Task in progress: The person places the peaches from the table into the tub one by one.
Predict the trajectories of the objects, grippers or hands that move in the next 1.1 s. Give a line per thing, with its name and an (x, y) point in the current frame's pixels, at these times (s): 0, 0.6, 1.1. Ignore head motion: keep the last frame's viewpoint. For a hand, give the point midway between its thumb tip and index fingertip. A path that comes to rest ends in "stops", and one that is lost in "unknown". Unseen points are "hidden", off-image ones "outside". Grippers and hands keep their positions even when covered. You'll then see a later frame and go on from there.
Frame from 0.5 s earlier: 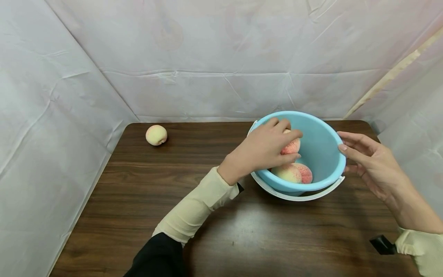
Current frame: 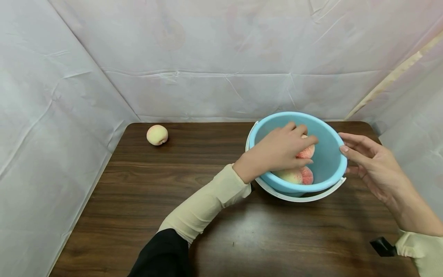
left hand: (314, 154) (317, 163) (316, 160)

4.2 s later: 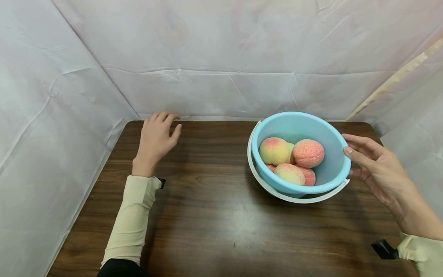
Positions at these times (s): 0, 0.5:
left hand: (177, 121) (167, 122)

